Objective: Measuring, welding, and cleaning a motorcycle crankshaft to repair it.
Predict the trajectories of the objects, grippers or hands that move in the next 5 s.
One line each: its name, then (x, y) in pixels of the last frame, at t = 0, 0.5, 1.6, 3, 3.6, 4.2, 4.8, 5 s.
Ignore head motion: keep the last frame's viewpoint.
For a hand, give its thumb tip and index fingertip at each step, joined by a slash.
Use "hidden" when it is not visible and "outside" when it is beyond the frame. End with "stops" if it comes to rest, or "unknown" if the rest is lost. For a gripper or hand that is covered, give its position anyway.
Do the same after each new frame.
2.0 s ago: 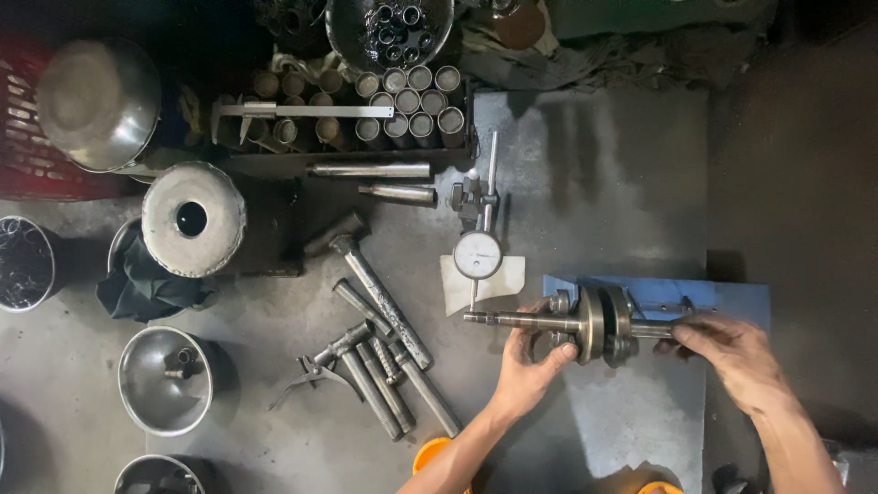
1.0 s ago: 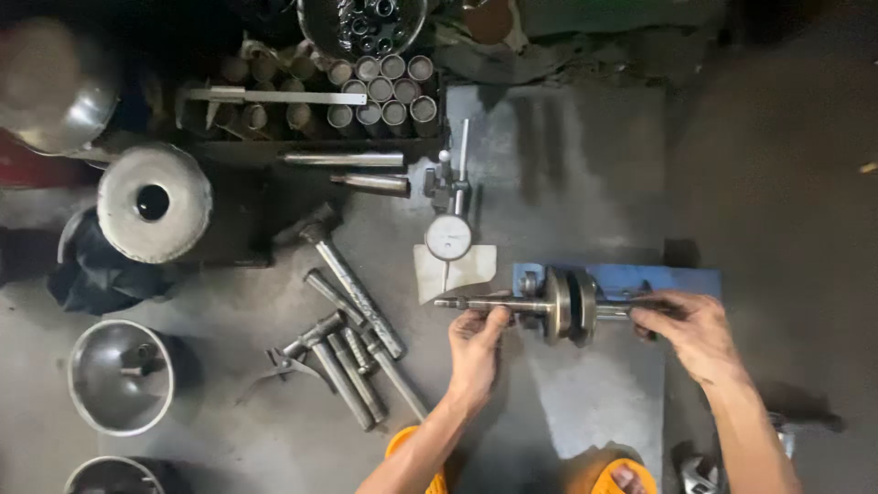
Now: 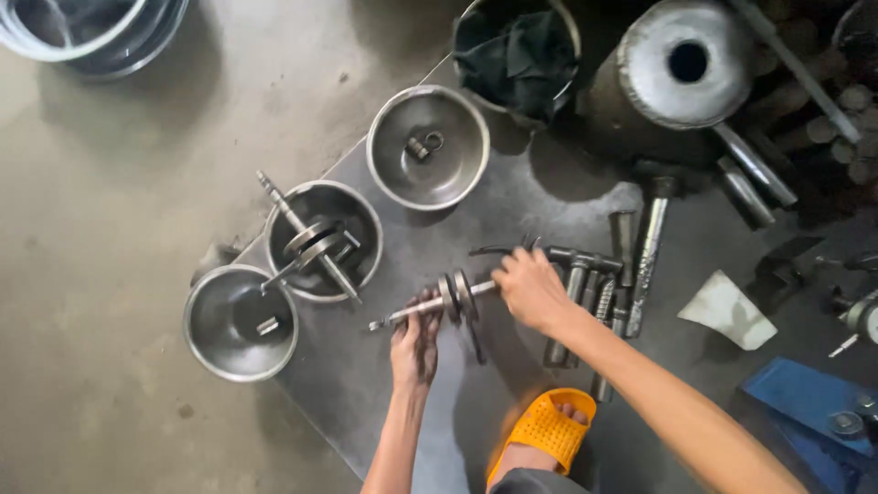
motorcycle crankshaft with connecting rod: (456, 296) (441, 277) (438, 276) (443, 279) (442, 278) (645, 313) outside outside
short tapered steel bar: (623, 244) (623, 244) (620, 238) (530, 280) (571, 240) stops
left hand: (413, 312)/(417, 302) (406, 298)/(405, 291) (474, 332)/(465, 315) (459, 284)/(448, 260) (413, 318)/(421, 309) (546, 297)/(553, 276) outside (876, 442)/outside
right hand: (503, 289)/(504, 288) (528, 233)/(518, 218) (612, 251)/(634, 248) (533, 293)/(532, 299) (490, 254)/(479, 239) (777, 380)/(806, 356) outside outside

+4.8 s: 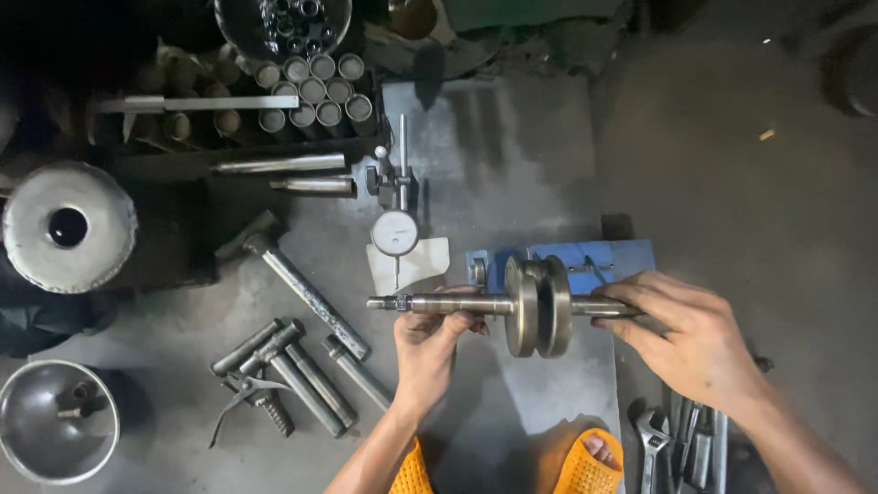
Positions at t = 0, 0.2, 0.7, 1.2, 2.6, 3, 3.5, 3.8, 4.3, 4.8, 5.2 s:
motorcycle crankshaft with connecting rod: (536, 306) (525, 300) (512, 291) (513, 295) (517, 297) (516, 295) (517, 298) (517, 298) (517, 297) (512, 292) (504, 289)
left hand: (468, 320)/(469, 293) (467, 315)/(468, 293) (464, 303)/(465, 301) (470, 313)/(458, 278) (488, 320)/(470, 276) (488, 320)/(470, 276) (486, 324)/(466, 280) (487, 327)/(466, 283) (486, 327)/(464, 283) (462, 311)/(452, 283) (459, 297)/(455, 288)
right hand: (607, 332)/(604, 302) (588, 317)/(585, 293) (559, 292)/(556, 278) (584, 305)/(575, 275) (589, 304)/(586, 296) (585, 314)/(582, 277) (590, 302)/(585, 298) (588, 310)/(583, 282) (588, 309)/(585, 290) (552, 269)/(543, 226) (499, 312)/(498, 289)

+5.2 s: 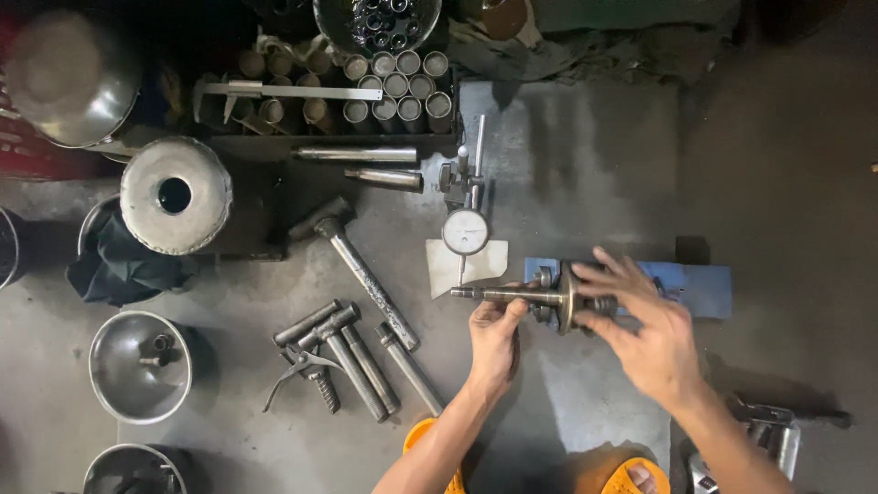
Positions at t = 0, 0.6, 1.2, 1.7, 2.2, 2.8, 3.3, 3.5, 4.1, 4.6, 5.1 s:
motorcycle crankshaft with connecting rod: (578, 296) (621, 369) (601, 313) (578, 299) stops
left hand: (526, 299)/(522, 290) (430, 244)/(470, 233) (533, 304)/(530, 284) (527, 301)/(526, 300) (531, 315)/(522, 282) (552, 326)/(535, 282) (553, 325)/(535, 282) (552, 326)/(533, 281) (554, 327)/(535, 282) (552, 326)/(535, 283) (546, 324)/(532, 287)
right hand: (574, 320)/(576, 296) (649, 378)/(638, 346) (668, 348)/(681, 337) (645, 317)/(643, 300) (679, 307)/(674, 282) (679, 309)/(668, 304) (685, 309)/(675, 303) (676, 313)/(666, 304) (680, 311)/(665, 300) (675, 324)/(673, 296) (594, 287)/(612, 222)

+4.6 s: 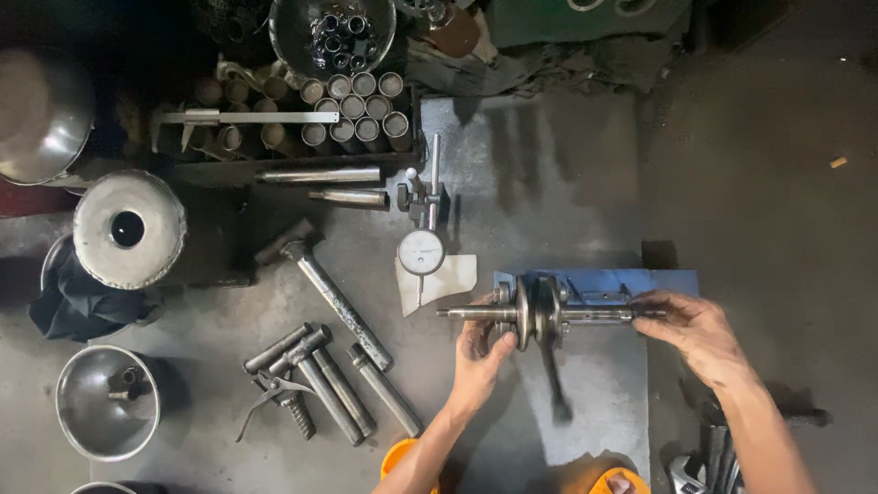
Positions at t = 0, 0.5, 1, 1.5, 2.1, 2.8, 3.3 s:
motorcycle crankshaft with connecting rod: (538, 313) (536, 313) (547, 340) outside hidden hidden hidden
left hand: (515, 341)/(499, 298) (511, 338)/(498, 301) (441, 249)/(425, 233) (380, 339)/(393, 346) unknown
right hand: (643, 331)/(640, 303) (550, 302)/(565, 236) (579, 381)/(571, 362) unknown

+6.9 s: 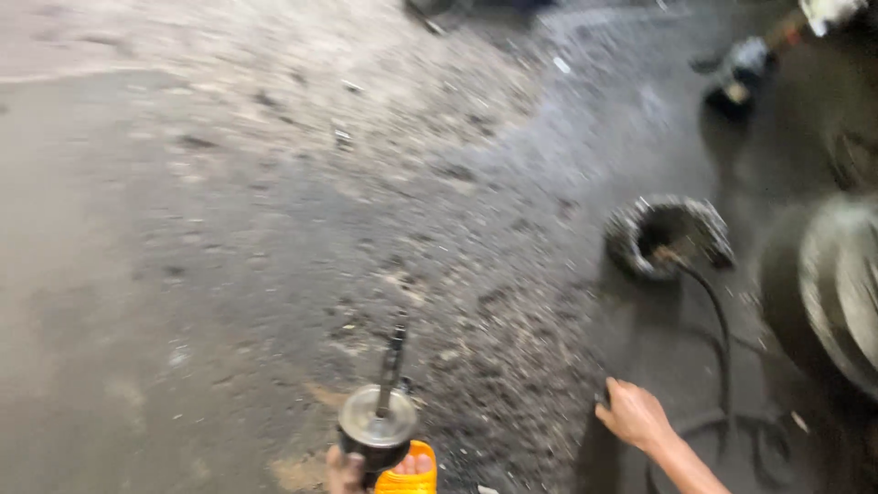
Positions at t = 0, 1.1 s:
motorcycle crankshaft with connecting rod: (377, 421) (406, 377)
left hand: (364, 462)/(366, 435) (402, 411)/(400, 398)
right hand: (601, 406)/(612, 399) (456, 332)/(424, 348)

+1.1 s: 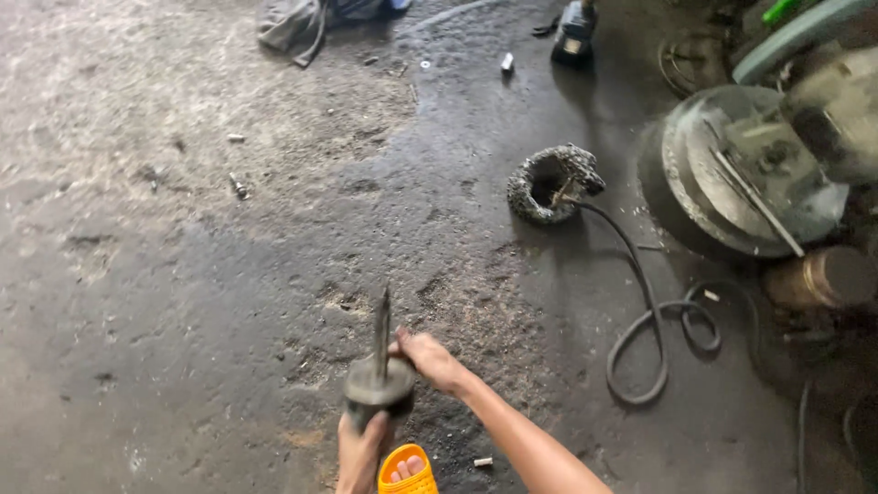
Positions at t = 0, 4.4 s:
motorcycle crankshaft with connecting rod: (379, 387) (430, 263)
left hand: (385, 420)/(380, 409) (537, 239)/(517, 224)
right hand: (402, 324)/(381, 351) outside

